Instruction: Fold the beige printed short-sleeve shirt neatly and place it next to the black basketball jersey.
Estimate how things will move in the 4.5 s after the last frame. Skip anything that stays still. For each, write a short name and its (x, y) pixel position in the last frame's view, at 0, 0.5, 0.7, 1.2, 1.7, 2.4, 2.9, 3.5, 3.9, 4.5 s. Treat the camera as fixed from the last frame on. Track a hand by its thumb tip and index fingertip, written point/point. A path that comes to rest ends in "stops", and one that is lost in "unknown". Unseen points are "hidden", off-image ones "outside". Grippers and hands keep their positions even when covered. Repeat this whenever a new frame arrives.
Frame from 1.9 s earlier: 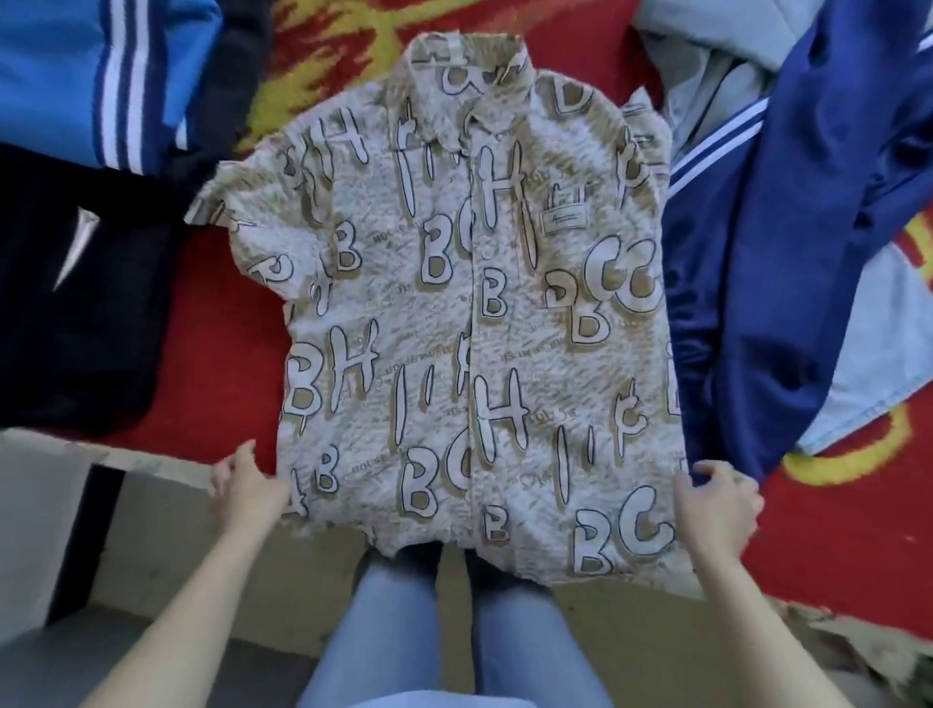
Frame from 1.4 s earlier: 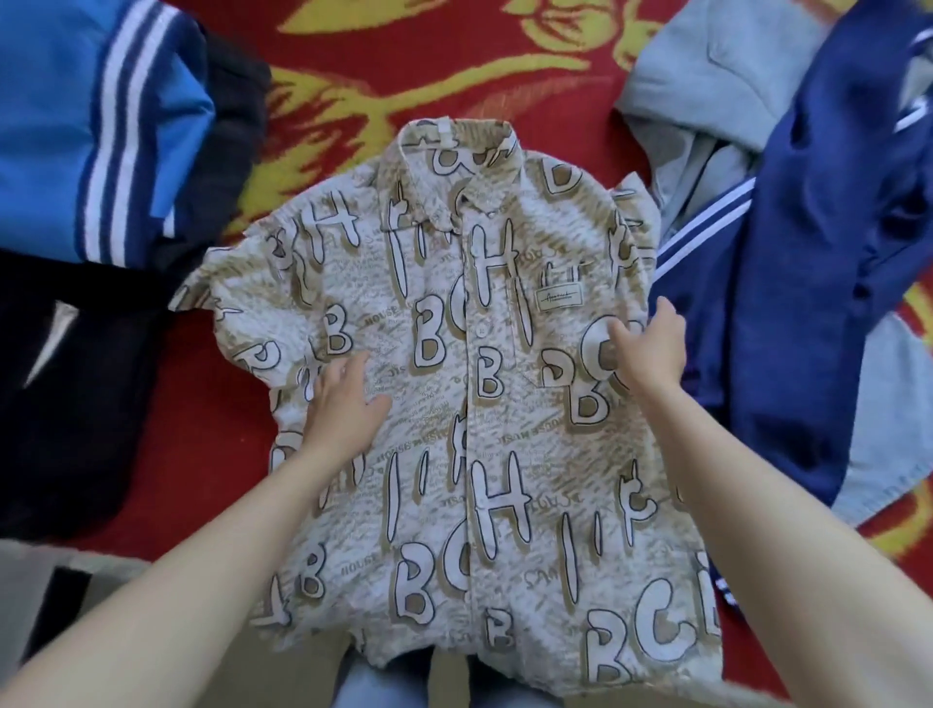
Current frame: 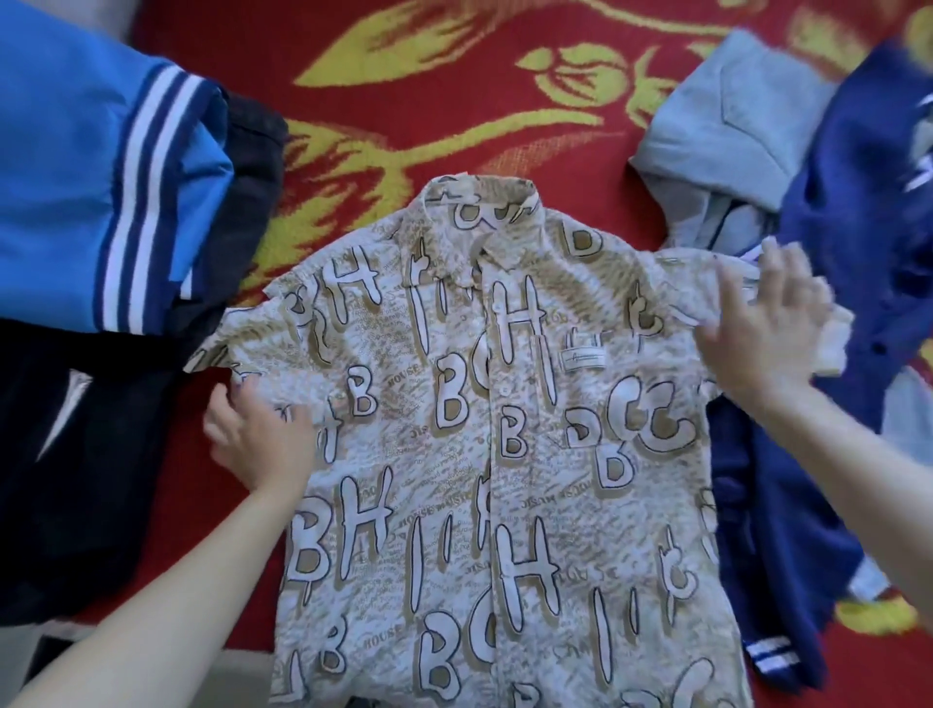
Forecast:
beige printed short-sleeve shirt: (493, 453) (489, 453) (489, 450) (489, 451) (497, 459) (518, 460) (512, 460) (511, 461) (515, 457) (522, 458)
left hand: (295, 405)/(251, 378) (272, 369)/(301, 371) (228, 388)/(193, 358) (224, 452)/(224, 450) (443, 477)/(429, 402) (419, 459)/(423, 421) (423, 455)/(424, 421) (425, 438)/(420, 406) (422, 414)/(415, 401) (571, 352)/(540, 342)
right hand: (721, 322)/(738, 261) (546, 437)/(550, 384) (518, 464)/(526, 413) (512, 472)/(528, 415) (510, 477)/(525, 413) (746, 360)/(769, 356) (605, 428)/(609, 354) (678, 452)/(680, 389) (693, 419)/(687, 400) (698, 437)/(709, 434)

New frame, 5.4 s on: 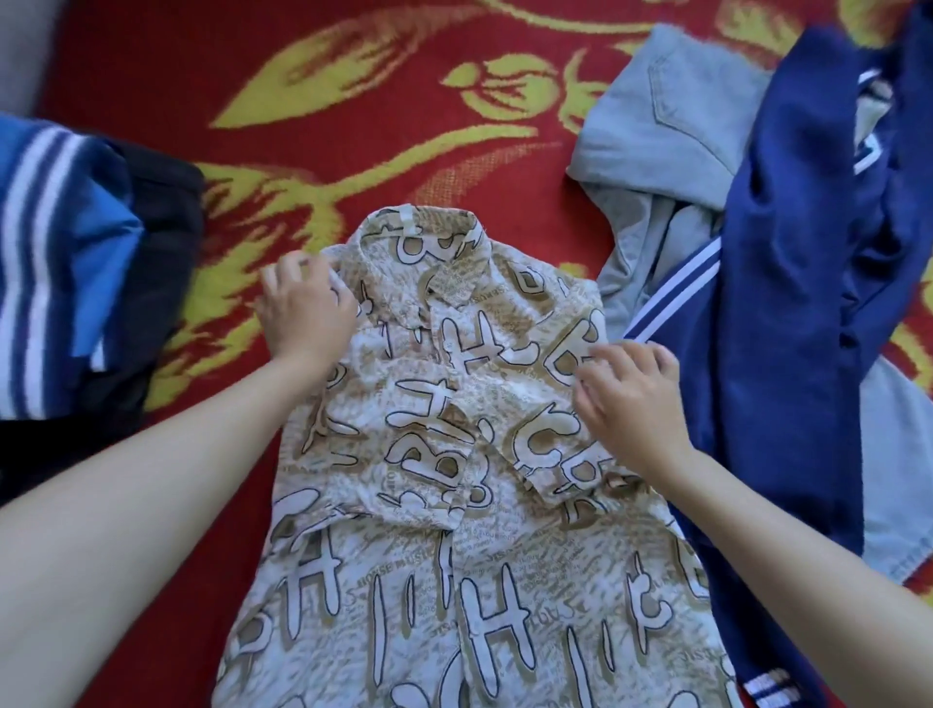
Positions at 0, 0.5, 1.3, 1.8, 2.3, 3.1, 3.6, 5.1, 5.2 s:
beige printed short-sleeve shirt: (466, 489) (459, 466) (448, 463) (442, 477) (457, 552) (462, 565) (463, 572) (470, 610) (471, 602)
left hand: (337, 283)/(325, 259) (235, 319)/(253, 322) (272, 301)/(267, 276) (202, 332)/(202, 322) (272, 582)/(271, 494) (365, 576)/(354, 582) (287, 456)/(271, 384) outside outside
right hand: (581, 373)/(582, 377) (555, 324)/(559, 294) (559, 295)/(563, 255) (649, 288)/(646, 290) (652, 494)/(613, 449) (610, 517)/(574, 514) (602, 392)/(562, 333) (712, 703)/(706, 689) outside/(696, 699)

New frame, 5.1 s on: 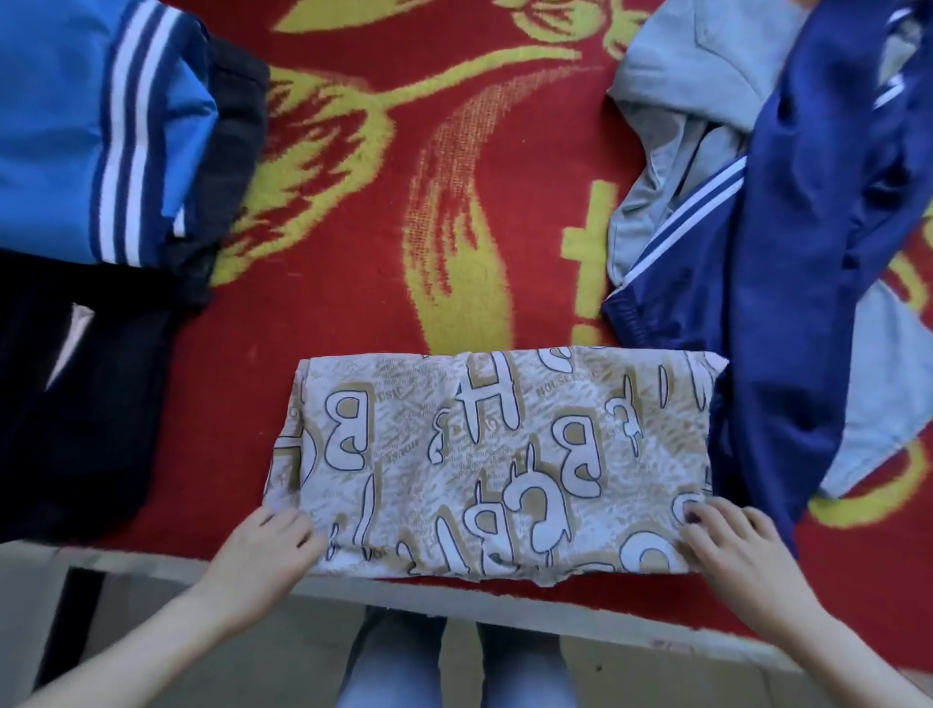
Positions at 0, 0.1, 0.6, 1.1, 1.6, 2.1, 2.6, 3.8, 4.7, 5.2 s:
beige printed short-sleeve shirt: (499, 460) (496, 466) (497, 470) (501, 482) (396, 484) (392, 459) (392, 446) hidden outside hidden
left hand: (287, 548)/(307, 545) (295, 618)/(304, 571) (388, 535)/(404, 473) (422, 537)/(450, 479) (310, 406)/(343, 426) (409, 566)/(418, 497) (321, 538)/(368, 458) outside outside outside
right hand: (700, 541)/(696, 531) (669, 568)/(685, 550) (653, 485)/(702, 455) (658, 484)/(668, 470) (420, 549)/(428, 494) (468, 618)/(438, 517) (497, 497)/(465, 483) unknown

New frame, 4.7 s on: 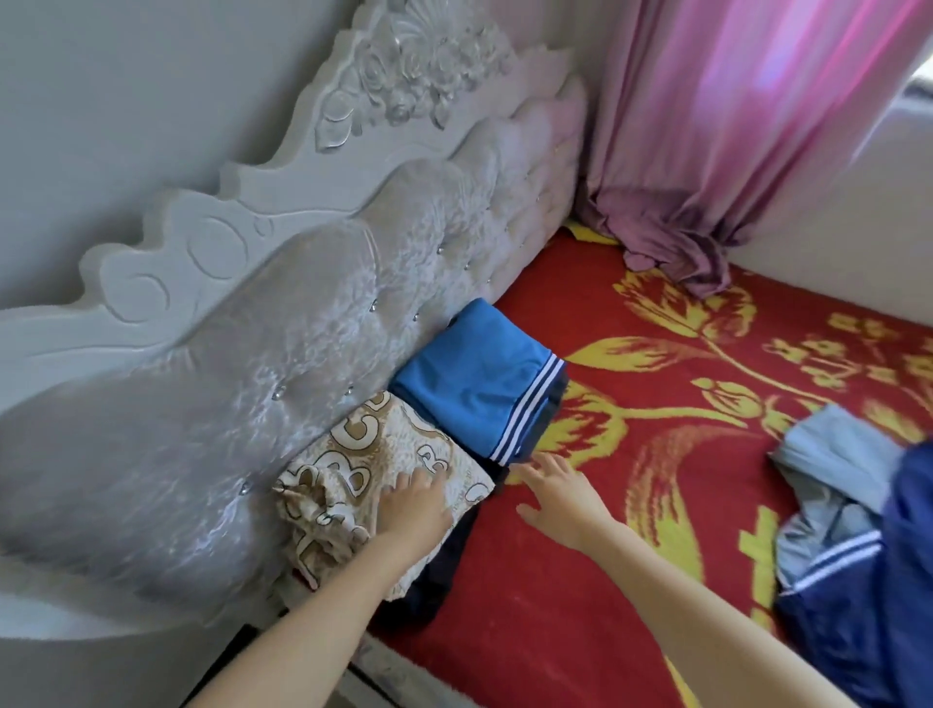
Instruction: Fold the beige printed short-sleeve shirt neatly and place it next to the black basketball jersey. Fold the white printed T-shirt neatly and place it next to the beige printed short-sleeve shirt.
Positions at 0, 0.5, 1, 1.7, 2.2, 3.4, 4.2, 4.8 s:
left hand: (448, 499)/(442, 460) (718, 497)/(701, 451) outside outside outside outside outside outside
right hand: (516, 497)/(509, 452) (872, 517)/(893, 464) outside outside unknown

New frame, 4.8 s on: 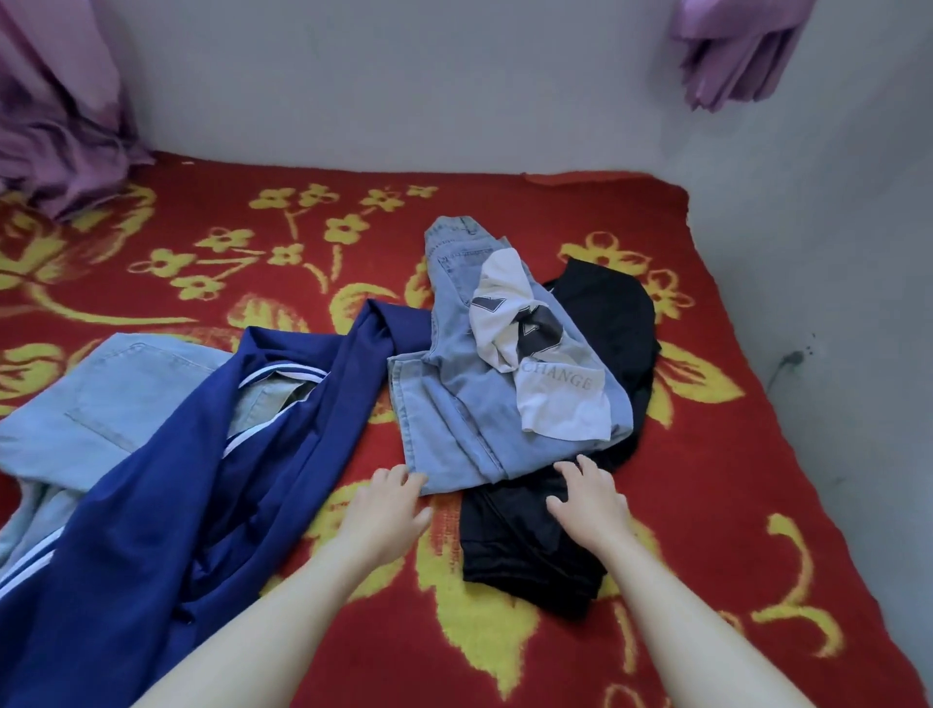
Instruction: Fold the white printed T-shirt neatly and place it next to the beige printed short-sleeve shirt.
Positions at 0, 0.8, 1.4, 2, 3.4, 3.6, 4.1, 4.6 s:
white printed T-shirt: (536, 346) (539, 346) (509, 419) outside hidden hidden hidden hidden
left hand: (432, 495)/(426, 463) (396, 488)/(389, 466) (503, 568)/(493, 485) outside unknown
right hand: (551, 490)/(556, 455) (536, 426)/(537, 437) (545, 533)/(552, 559) unknown

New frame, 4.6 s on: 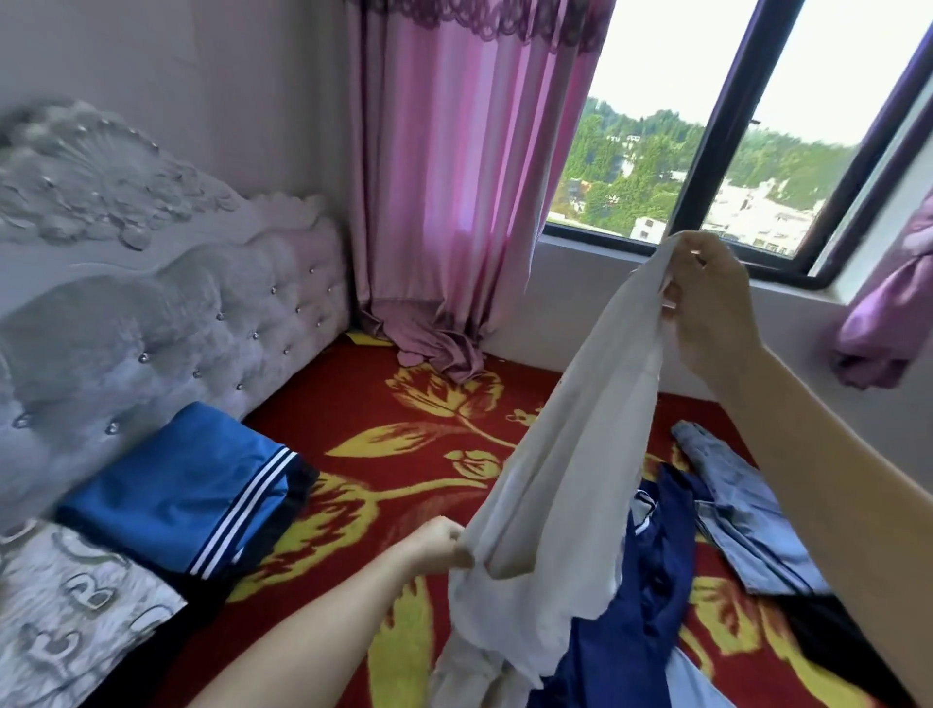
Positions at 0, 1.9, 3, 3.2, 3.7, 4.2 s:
white printed T-shirt: (561, 504) outside (403, 651) (411, 638) stops
left hand: (490, 565)/(467, 564) outside (324, 576)/(320, 576) (332, 569)/(329, 566) (363, 561)/(343, 525) (362, 566)/(344, 529)
right hand: (663, 250)/(663, 248) outside (503, 578)/(502, 575) (504, 567)/(505, 562) (495, 559)/(502, 527) (491, 561)/(502, 544)

